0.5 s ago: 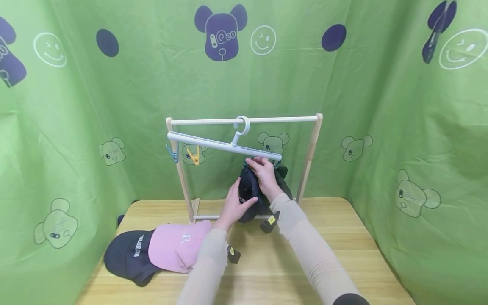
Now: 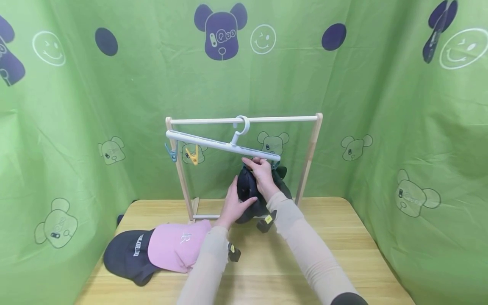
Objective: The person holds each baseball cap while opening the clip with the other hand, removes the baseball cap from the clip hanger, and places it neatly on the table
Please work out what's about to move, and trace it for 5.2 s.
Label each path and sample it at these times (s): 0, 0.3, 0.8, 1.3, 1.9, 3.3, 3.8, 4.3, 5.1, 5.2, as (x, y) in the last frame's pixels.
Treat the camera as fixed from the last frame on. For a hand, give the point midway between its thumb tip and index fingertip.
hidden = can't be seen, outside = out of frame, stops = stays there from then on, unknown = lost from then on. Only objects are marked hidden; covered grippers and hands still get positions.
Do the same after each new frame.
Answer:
black baseball cap: (249, 194) (248, 195) (244, 198) (242, 198) (240, 197) (236, 198) (233, 198) (227, 200) (223, 206) (223, 206)
left hand: (258, 185) (257, 185) (254, 185) (250, 186) (248, 186) (244, 186) (241, 187) (239, 188) (235, 194) (235, 195)

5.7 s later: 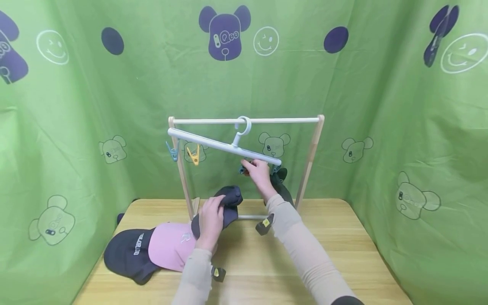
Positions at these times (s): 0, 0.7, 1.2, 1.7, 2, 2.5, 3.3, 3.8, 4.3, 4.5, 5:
black baseball cap: (223, 209) (222, 216) (221, 220) (220, 225) (219, 228) (218, 234) (220, 239) (221, 242) stops
left hand: (237, 198) (239, 205) (240, 210) (241, 216) (242, 219) (245, 226) (249, 234) (251, 238) (251, 240) stops

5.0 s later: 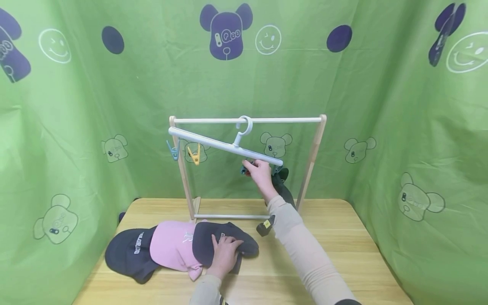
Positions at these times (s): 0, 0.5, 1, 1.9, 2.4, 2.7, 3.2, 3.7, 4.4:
left hand: (253, 243) (253, 244) (253, 243) (251, 234) (249, 228) (248, 225) (247, 221) (247, 218) (249, 213)

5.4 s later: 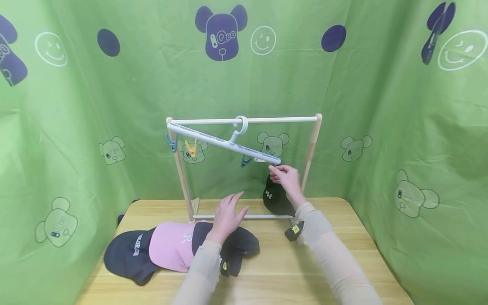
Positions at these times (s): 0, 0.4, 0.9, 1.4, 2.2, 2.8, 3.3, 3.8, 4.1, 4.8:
left hand: (257, 198) (262, 195) (267, 191) (270, 192) (271, 192) (273, 189) (275, 188) (277, 186) stops

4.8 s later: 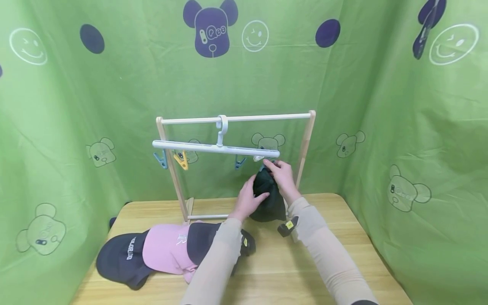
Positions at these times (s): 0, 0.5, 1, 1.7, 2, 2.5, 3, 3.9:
dark green baseball cap: (266, 197) (265, 199) (261, 200) (259, 202) (257, 202) (254, 202) (253, 202) (250, 203)
left hand: (274, 182) (271, 183) (269, 183) (265, 184) (263, 183) (261, 183) stops

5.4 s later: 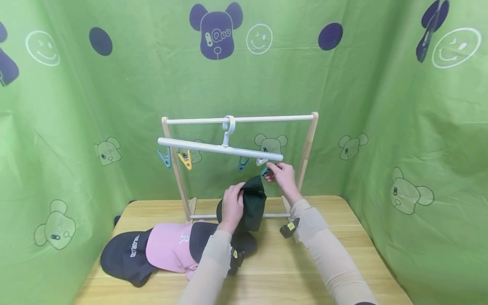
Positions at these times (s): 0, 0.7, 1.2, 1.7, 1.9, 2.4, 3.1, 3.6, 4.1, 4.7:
dark green baseball cap: (247, 204) (246, 206) (248, 210) (251, 214) (253, 216) (257, 221) (258, 226) (259, 229) (261, 230) (261, 232)
pale blue clip hanger: (222, 149) (223, 149) (226, 150) (228, 149) (229, 149) (230, 149) (233, 149) (239, 149) (243, 148) (245, 148)
left hand: (256, 186) (254, 187) (257, 189) (262, 193) (264, 195) (267, 200) (269, 205) (269, 207) (271, 209) (272, 211)
right hand: (279, 165) (281, 165) (284, 164) (287, 164) (288, 163) (289, 163) (292, 164) (296, 164) (300, 165) (301, 166)

